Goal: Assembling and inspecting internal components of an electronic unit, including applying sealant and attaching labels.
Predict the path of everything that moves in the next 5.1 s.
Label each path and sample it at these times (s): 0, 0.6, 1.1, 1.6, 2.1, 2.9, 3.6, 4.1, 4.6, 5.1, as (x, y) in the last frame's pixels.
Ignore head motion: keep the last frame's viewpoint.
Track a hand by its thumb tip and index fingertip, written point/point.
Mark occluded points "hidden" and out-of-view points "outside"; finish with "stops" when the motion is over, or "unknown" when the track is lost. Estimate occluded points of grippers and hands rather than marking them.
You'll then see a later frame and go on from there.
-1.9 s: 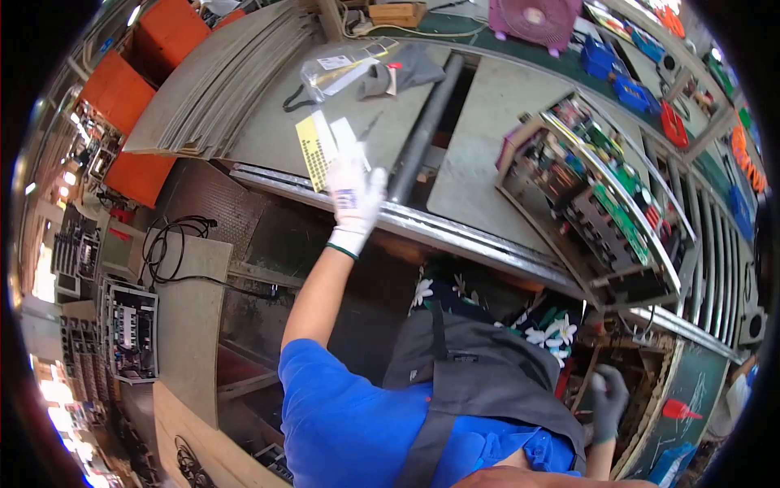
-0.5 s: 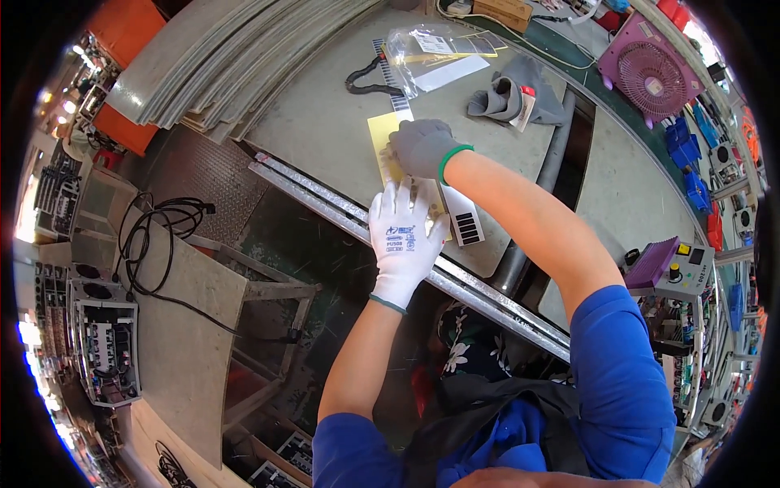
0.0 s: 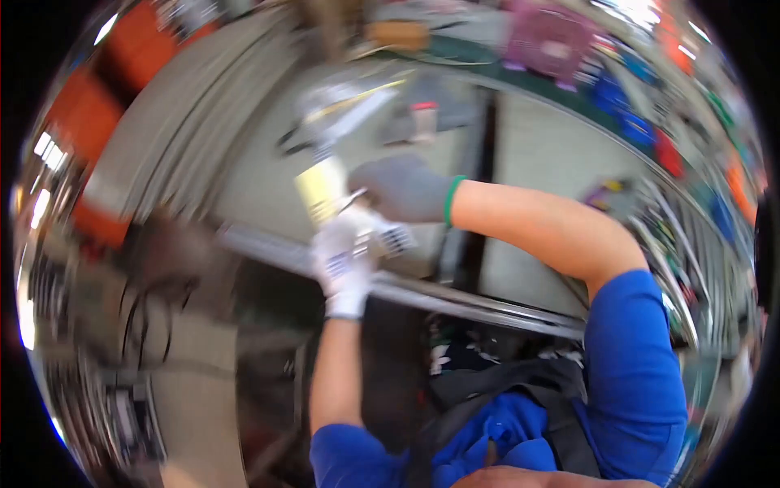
metal tweezers: (353, 198) (647, 185) (651, 183) (658, 188) (537, 173) (339, 180) (331, 162) (326, 150) (620, 90) (627, 59)
small white barcode label: hidden hidden hidden hidden hidden hidden hidden hidden (599, 81) (599, 56)
left hand: (360, 237)/(345, 228) (611, 146)/(606, 134) (618, 162)/(614, 159) (620, 166)/(617, 166) (654, 173)/(631, 125) (362, 228)/(345, 208) (369, 232)/(354, 217) (367, 231)/(356, 218) (506, 82)/(478, 45) (611, 24)/(602, 13)
right hand: (366, 204)/(358, 195) (638, 185)/(638, 185) (636, 179)/(635, 178) (642, 184)/(640, 182) (679, 174)/(675, 171) (343, 178)/(348, 175) (338, 170)/(338, 168) (338, 158)/(339, 155) (615, 101)/(615, 100) (615, 74)/(613, 77)

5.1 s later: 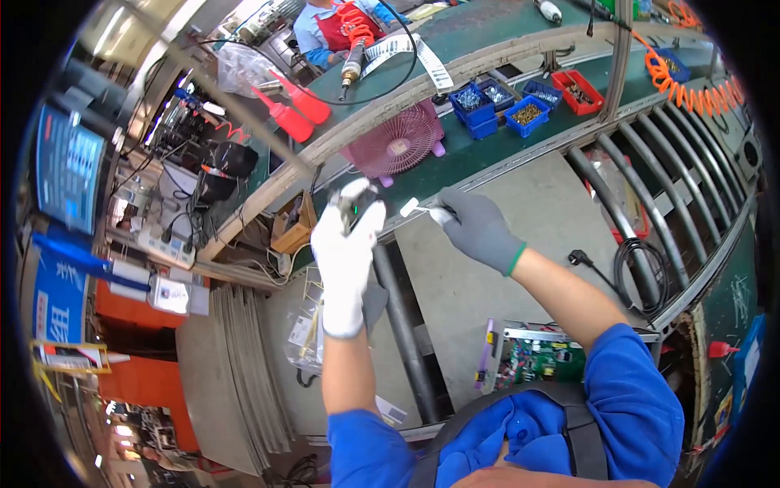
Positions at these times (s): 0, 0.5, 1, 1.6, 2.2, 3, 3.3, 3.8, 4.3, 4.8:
metal tweezers: (429, 210) (417, 229) (650, 262) (635, 336) (628, 333) (535, 415) (512, 389) (481, 386) (413, 407) (394, 408)
small white barcode label: (409, 207) (398, 229) (632, 240) (621, 283) (610, 316) hidden hidden hidden hidden hidden
left hand: (378, 207)/(363, 186) (367, 250)/(338, 219) (323, 211)/(312, 194) (646, 324)/(646, 303) (637, 334)/(649, 300) (355, 410)/(335, 403) (375, 403)/(367, 397) (376, 397)/(359, 391) (398, 405)/(378, 398) (400, 407)/(382, 399)
right hand: (438, 212)/(440, 210) (427, 233)/(430, 226) (660, 265)/(656, 251) (639, 341)/(631, 337) (632, 337)/(626, 328) (545, 421)/(537, 414) (517, 394)/(510, 384) (490, 393)/(485, 381) (425, 413)/(421, 405) (410, 412)/(406, 406)

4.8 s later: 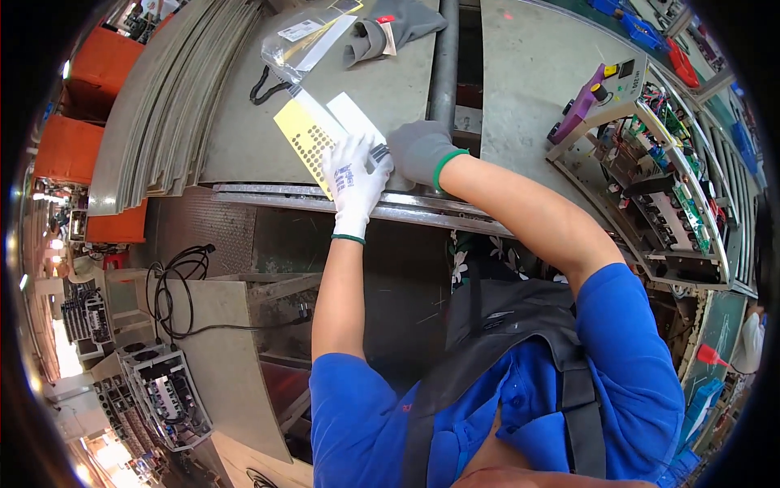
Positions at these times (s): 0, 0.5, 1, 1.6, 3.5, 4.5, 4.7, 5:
open electronic unit with purple front and power cord: (646, 171) (646, 171) (646, 171) (605, 117) (648, 144) stops
metal tweezers: (388, 148) (383, 150) hidden hidden (700, 247) (365, 104) (306, 101) (307, 98)
left hand: (388, 162)/(370, 137) (387, 162)/(366, 139) (375, 157)/(348, 134) (564, 31)/(550, 19) (697, 153)/(676, 134) (317, 98)/(300, 94) (303, 116)/(292, 111) (317, 71)/(307, 63)
right hand: (409, 164)/(405, 156) (398, 166)/(399, 157) (500, 204)/(496, 191) (693, 274)/(687, 262) (694, 257)/(689, 248) (608, 277)/(605, 274) (581, 263)/(584, 251) (536, 244)/(547, 209)

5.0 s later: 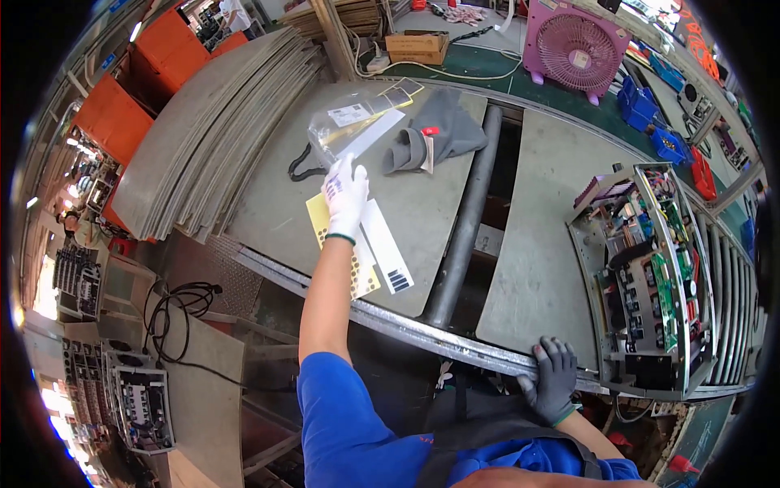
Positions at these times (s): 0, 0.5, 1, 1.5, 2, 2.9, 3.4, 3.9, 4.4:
metal tweezers: (342, 196) (345, 192) (345, 192) (345, 192) (345, 192) (345, 192) (352, 194) (400, 163) (403, 153)
clear plastic bag with white label: (344, 127) (344, 127) (371, 119) (380, 119) stops
yellow-backed sheet of silver labels: hidden hidden (337, 130) (345, 134) (355, 132) (340, 112) (344, 250) (418, 260) (404, 253)
left hand: (357, 169)/(349, 156) (308, 116)/(282, 114) (371, 153)/(366, 151) (321, 135)/(312, 126) (333, 136)/(327, 123) (306, 130)/(304, 129) (349, 298)/(352, 297) (393, 316)/(385, 318) (432, 271)/(417, 236)
right hand: (521, 377)/(539, 347) (526, 391)/(541, 363) (496, 277)/(501, 246) (388, 190)/(383, 162) (391, 184)/(389, 158) (390, 187)/(389, 161) (358, 207)/(353, 197) (393, 177)/(402, 173) (408, 173)/(408, 160)

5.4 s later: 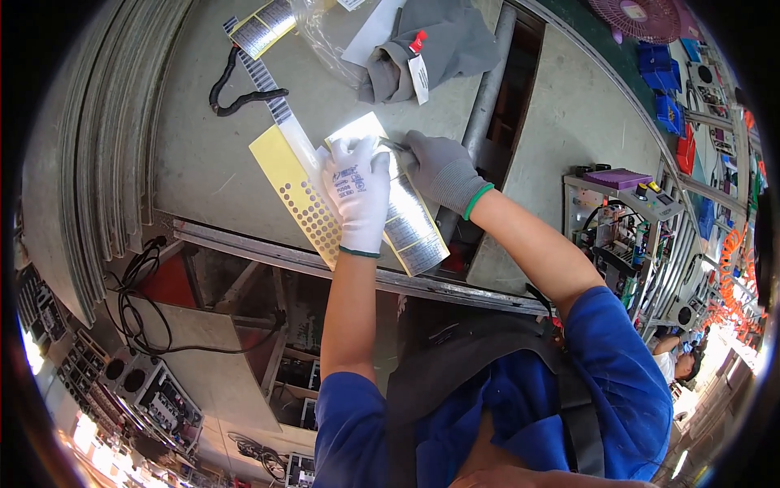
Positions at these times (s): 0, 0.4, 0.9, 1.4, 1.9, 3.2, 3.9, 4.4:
open electronic unit with purple front and power cord: (622, 232) (622, 232) (622, 232) (622, 232) (595, 245) (572, 237) (576, 226) (615, 202)
metal tweezers: (396, 145) (399, 184) (377, 201) stops
yellow-backed sheet of silver labels: (392, 198) (390, 200) (378, 181) stops
silver rating label: (362, 134) (359, 137) (284, 151) (484, 317) (599, 328) (571, 295) (579, 299) (610, 326)
left hand: (382, 155)/(371, 137) (370, 144)/(366, 134) (292, 188)/(289, 171) (499, 337)/(506, 340) (598, 337)/(605, 328) (588, 336)/(574, 317) (571, 320)/(576, 314) (624, 335)/(626, 308)
right hand: (409, 160)/(414, 152) (401, 176)/(402, 181) (390, 216)/(409, 173) (525, 327)/(512, 324) (608, 338)/(612, 335) (591, 299)/(597, 291) (595, 306)/(601, 294) (624, 333)/(625, 327)

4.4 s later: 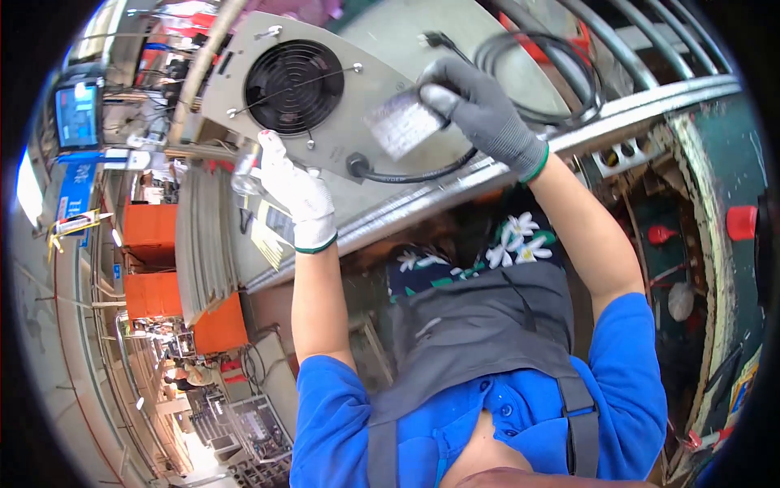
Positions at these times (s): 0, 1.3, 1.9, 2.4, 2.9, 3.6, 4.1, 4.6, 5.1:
open electronic unit with purple front and power cord: (311, 98) (280, 90) (283, 95) (312, 114) (360, 97) (348, 144) (357, 126) (365, 130) (365, 130)
silver rating label: (403, 123) (324, 117) (323, 117) hidden hidden hidden hidden hidden hidden
red sealant squeeze bottle: (742, 222) (742, 222) (742, 222) (742, 222) (742, 222) (742, 222) (742, 222) (742, 222) (746, 197)
left hand: (273, 142)/(282, 128) (233, 130)/(255, 120) (233, 138)/(257, 128) (316, 158)/(332, 163) (276, 113)/(290, 110) (298, 221)/(322, 213) (279, 259)/(299, 255) (345, 93)/(366, 84) (270, 188)/(260, 176)
right hand: (427, 92)/(423, 88) (325, 92)/(329, 83) (343, 69)/(365, 52) (362, 114)/(399, 68) (407, 74)/(419, 49) (388, 49)/(397, 52) (383, 49)/(377, 80) (627, 198)/(643, 182) (740, 198)/(749, 183)

